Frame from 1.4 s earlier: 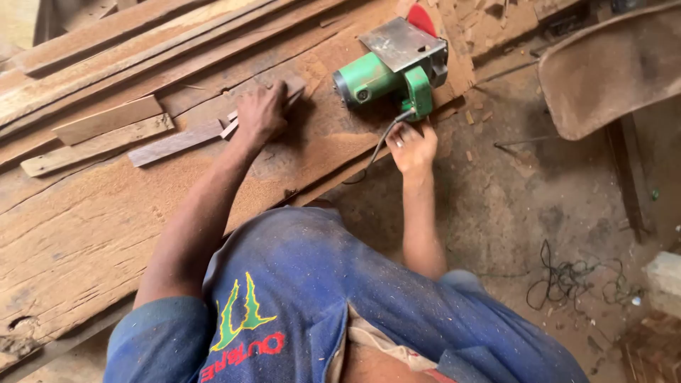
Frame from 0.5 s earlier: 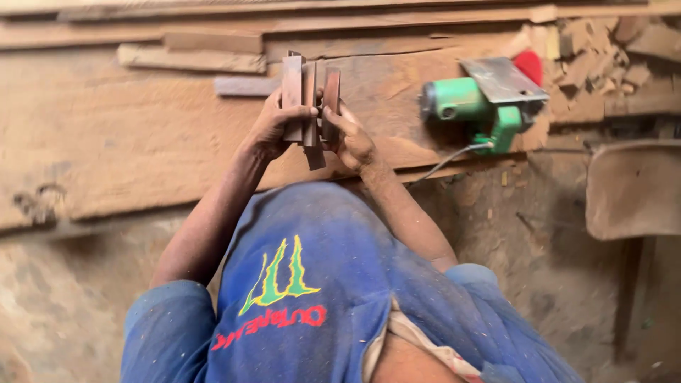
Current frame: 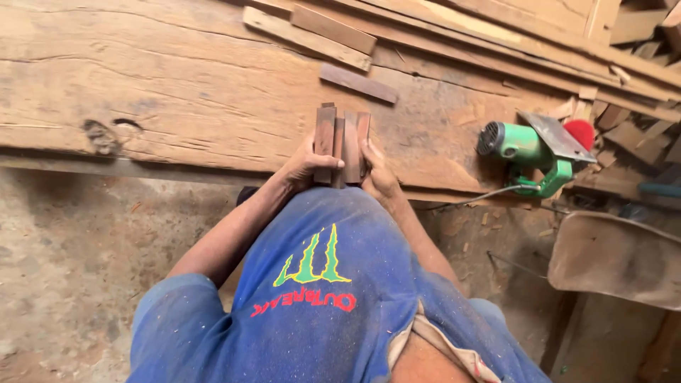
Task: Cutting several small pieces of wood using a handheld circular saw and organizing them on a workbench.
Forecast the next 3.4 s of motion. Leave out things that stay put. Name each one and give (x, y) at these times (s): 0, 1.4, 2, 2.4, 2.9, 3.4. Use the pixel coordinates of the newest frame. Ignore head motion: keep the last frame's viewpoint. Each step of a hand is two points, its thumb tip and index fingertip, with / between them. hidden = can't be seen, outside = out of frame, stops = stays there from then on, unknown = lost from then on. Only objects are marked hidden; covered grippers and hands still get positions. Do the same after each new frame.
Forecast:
bunch of short dark reddish wood pieces: (340, 144) (341, 118) (333, 113) (325, 118) (335, 137) (332, 135)
left hand: (340, 164)/(344, 129) (328, 130)/(329, 103) (299, 117)/(311, 91) (301, 119)/(321, 108) (327, 120)/(324, 111) (321, 110)/(314, 93)
right hand: (365, 140)/(352, 132) (351, 126)/(352, 112) (366, 124)/(365, 104) (350, 120)/(350, 104) (339, 142)/(349, 131) (362, 154)/(377, 140)

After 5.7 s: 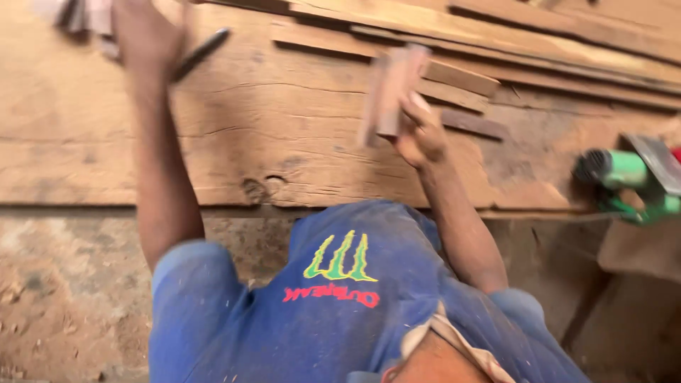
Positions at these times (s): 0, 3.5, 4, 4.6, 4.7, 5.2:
bunch of short dark reddish wood pieces: (392, 94) hidden (110, 43) stops
bunch of short yellowish wood pieces: hidden (590, 7) outside (295, 77) (280, 87) (261, 96)
right hand: (403, 99)/(395, 79) (566, 14)/(595, 18) (511, 5)/outside (295, 59)/(302, 48) (276, 68)/(281, 58) (267, 80)/(267, 56)

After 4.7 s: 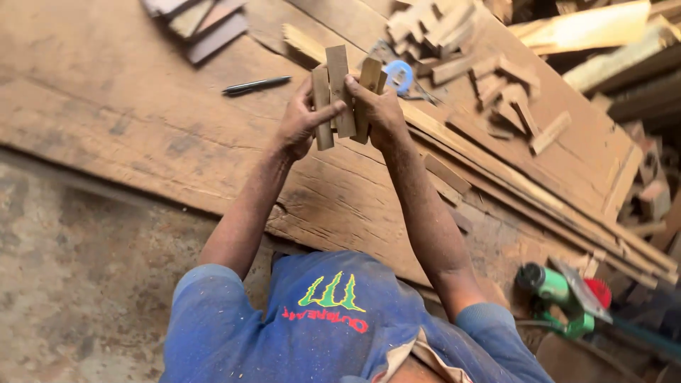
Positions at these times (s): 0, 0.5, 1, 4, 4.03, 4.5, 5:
bunch of short yellowish wood pieces: (344, 96) (311, 100) (277, 98) hidden hidden hidden outside
bunch of short brown wood pieces: hidden hidden hidden (492, 124) (487, 126) (513, 124) (444, 152)
left hand: (344, 110)/(333, 71) (294, 111)/(285, 82) (268, 96)/(260, 64) unknown
right hand: (350, 79)/(348, 79) (334, 89)/(333, 76) (301, 88)/(296, 73) (484, 137)/(500, 119) (483, 137)/(499, 120) (523, 153)/(518, 147) (438, 171)/(438, 158)

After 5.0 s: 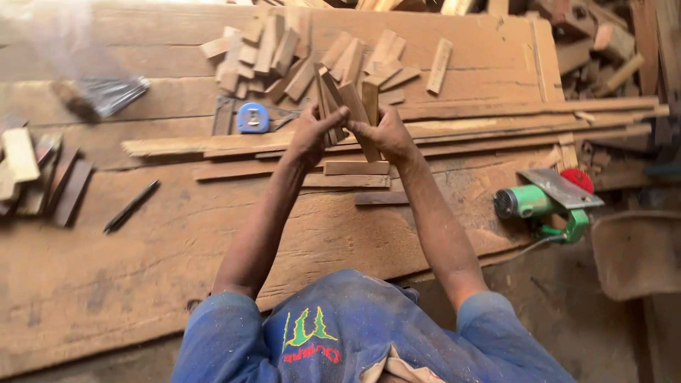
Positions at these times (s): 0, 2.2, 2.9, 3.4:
bunch of short tan wood pieces: hidden hidden (362, 112) (372, 146)
left hand: (343, 109)/(340, 98) (136, 155)/(136, 143) (300, 102)/(296, 92) (306, 85)/(299, 78)
right hand: (349, 124)/(348, 114) (337, 91)/(338, 92) (349, 113)/(356, 111) (375, 142)/(371, 136)

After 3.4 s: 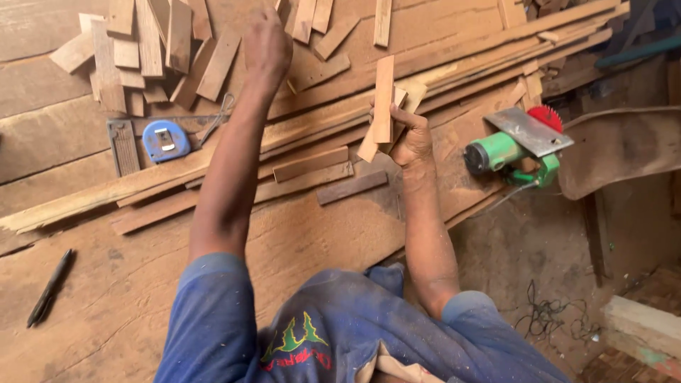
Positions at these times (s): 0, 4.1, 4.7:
bunch of short pale wood pieces: hidden (320, 33) (303, 64)
right hand: (392, 104)/(382, 94) (349, 51)/(347, 30) (326, 71)/(321, 58)

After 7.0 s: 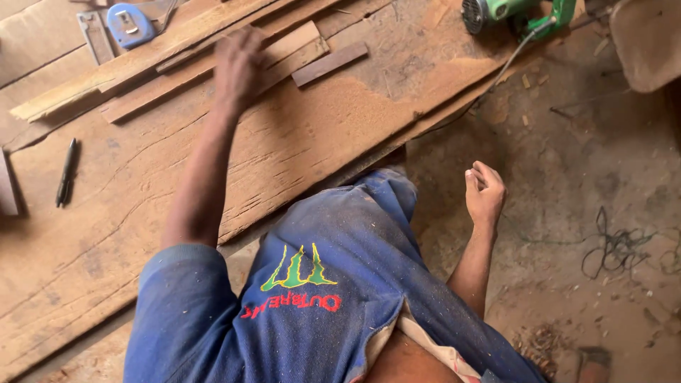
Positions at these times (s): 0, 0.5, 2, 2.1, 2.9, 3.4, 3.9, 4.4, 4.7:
long brown wood strip: outside outside outside outside outside outside outside outside (264, 108)
left hand: (265, 56)/(265, 34) (224, 28)/(220, 27) outside outside outside (306, 30)/(314, 14) (301, 103)/(312, 72) (97, 138)/(75, 67) (174, 129)/(139, 118)
right hand: (469, 172)/(476, 161) (469, 181)/(474, 171) (464, 181)/(470, 171) (464, 180)/(469, 170) (456, 175)/(463, 166) (419, 94)/(418, 80) outside outside (311, 56)/(308, 60)

